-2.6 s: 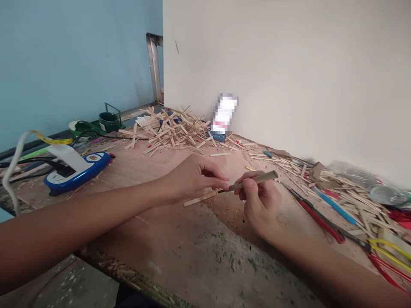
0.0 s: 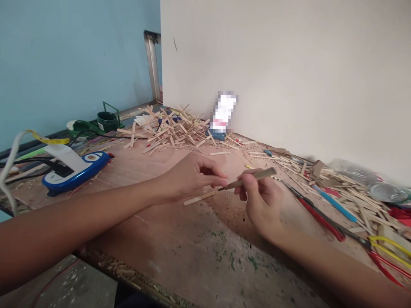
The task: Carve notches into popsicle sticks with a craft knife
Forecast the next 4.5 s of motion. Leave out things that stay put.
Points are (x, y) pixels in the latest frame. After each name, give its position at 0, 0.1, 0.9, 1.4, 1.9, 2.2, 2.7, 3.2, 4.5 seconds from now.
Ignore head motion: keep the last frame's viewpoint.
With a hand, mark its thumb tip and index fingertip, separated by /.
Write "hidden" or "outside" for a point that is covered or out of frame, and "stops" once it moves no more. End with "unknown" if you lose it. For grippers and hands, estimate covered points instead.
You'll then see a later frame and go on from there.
craft knife with olive-brown handle: (250, 179) (252, 178) (252, 180) (260, 183) (259, 170) (260, 173) (259, 165) (256, 173) (248, 182)
wooden popsicle stick: hidden hidden (214, 186) (219, 186) (225, 182) (225, 180) (209, 184) (215, 183) (207, 188)
left hand: (231, 185)/(227, 186) (232, 185)/(228, 186) (228, 178)/(224, 182) (223, 191)/(223, 191) (228, 181)/(228, 185) (221, 172)/(225, 175) (212, 174)/(219, 179) (223, 185)/(224, 190) (219, 179)/(211, 191)
right hand: (244, 172)/(239, 185) (245, 171)/(239, 184) (247, 172)/(243, 186) (257, 177)/(250, 181) (253, 169)/(250, 164) (255, 172)/(253, 171) (261, 160)/(262, 155) (254, 164)/(249, 174) (244, 176)/(244, 182)

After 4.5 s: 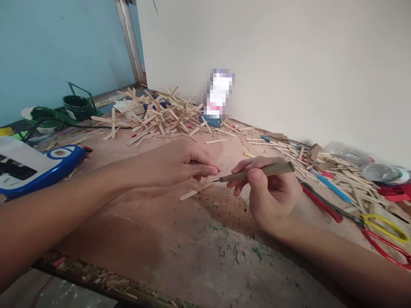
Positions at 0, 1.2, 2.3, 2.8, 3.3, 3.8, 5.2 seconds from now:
craft knife with olive-brown handle: (256, 174) (242, 167) (238, 170) (240, 168) (242, 166) (237, 165) (234, 162)
left hand: (220, 171)/(210, 185) (218, 177)/(192, 185) stops
right hand: (251, 167)/(250, 174) (232, 164)/(235, 171) (232, 164)/(234, 170) (233, 162)/(234, 169) (231, 163)/(233, 167) (232, 159)/(233, 165) (218, 161)/(224, 173)

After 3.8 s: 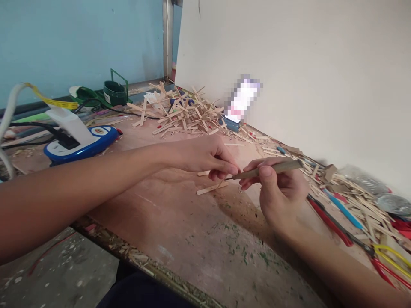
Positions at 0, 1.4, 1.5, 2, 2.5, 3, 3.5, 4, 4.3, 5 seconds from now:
craft knife with olive-brown handle: (266, 170) (265, 167) (255, 166) (275, 171) (256, 171) (299, 184) (362, 218) (340, 234) (315, 247) (296, 246)
wooden popsicle stick: hidden hidden hidden (223, 182) (231, 184) (239, 186) (244, 212) (243, 229) (246, 253) (235, 234)
left hand: (240, 177)/(216, 182) (242, 177)/(217, 183) (243, 176)/(216, 183) (241, 176)/(216, 182) (242, 177)/(216, 183) (237, 193)/(225, 199) (252, 206)/(233, 207) (246, 231)/(249, 218) (265, 254)/(240, 235) (265, 239)/(247, 216)
right hand: (262, 164)/(260, 170) (250, 163)/(252, 176) (243, 163)/(247, 177) (271, 161)/(264, 175) (248, 165)/(251, 179) (298, 172)/(290, 191) (380, 198)/(333, 213) (370, 226)/(316, 231) (341, 246)/(299, 241) (308, 244)/(277, 239)

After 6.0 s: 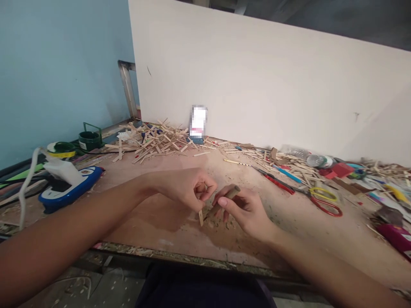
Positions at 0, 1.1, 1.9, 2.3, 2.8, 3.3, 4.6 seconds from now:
craft knife with olive-brown handle: (222, 200) (230, 196) (236, 194) (233, 191) (240, 186) (237, 190) (234, 187)
wooden popsicle stick: (201, 216) (200, 213) (203, 203) (205, 198) (211, 202) stops
left hand: (199, 213)/(197, 202) (216, 211)/(201, 199) (201, 205)/(197, 192) (224, 198)/(205, 190) (227, 201)/(207, 194) (229, 197)/(210, 193) (232, 195)/(210, 192)
right hand: (219, 198)/(222, 209) (220, 199)/(223, 207) (229, 189)/(234, 205) (224, 186)/(230, 201) (236, 180)/(236, 193) (227, 191)/(234, 201) (224, 188)/(228, 198)

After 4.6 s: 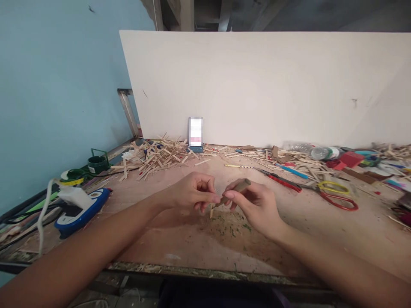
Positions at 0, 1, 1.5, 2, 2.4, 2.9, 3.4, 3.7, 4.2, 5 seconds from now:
craft knife with olive-brown handle: (232, 192) (239, 188) (227, 198) (241, 189) (239, 193) (229, 196) (234, 194) (226, 200) (238, 192) (234, 193)
right hand: (221, 195)/(229, 203) (228, 187)/(231, 199) (219, 199)/(228, 209) (231, 188)/(233, 201) (230, 190)/(233, 203) (226, 193)/(230, 204) (227, 192)/(231, 203) (221, 197)/(229, 208) (224, 192)/(228, 205) (224, 192)/(227, 203)

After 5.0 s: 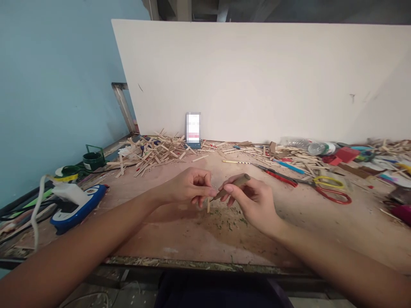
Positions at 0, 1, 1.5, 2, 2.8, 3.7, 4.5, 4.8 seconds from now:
craft knife with olive-brown handle: (231, 187) (231, 186) (227, 189) (237, 184) (239, 183) (237, 186) stops
wooden popsicle stick: (209, 204) (209, 205) (209, 205) (211, 205) (211, 190) (205, 205) stops
left hand: (225, 194)/(207, 193) (225, 194)/(207, 194) (225, 194)/(207, 194) (222, 200)/(214, 198) (221, 189)/(211, 193) (221, 191)/(214, 188) (220, 186)/(211, 201) (208, 190)/(198, 200)
right hand: (221, 186)/(224, 197) (221, 185)/(225, 196) (220, 187)/(225, 198) (230, 176)/(235, 194) (234, 172)/(235, 189) (234, 176)/(234, 193) (234, 175)/(233, 189) (232, 174)/(233, 189)

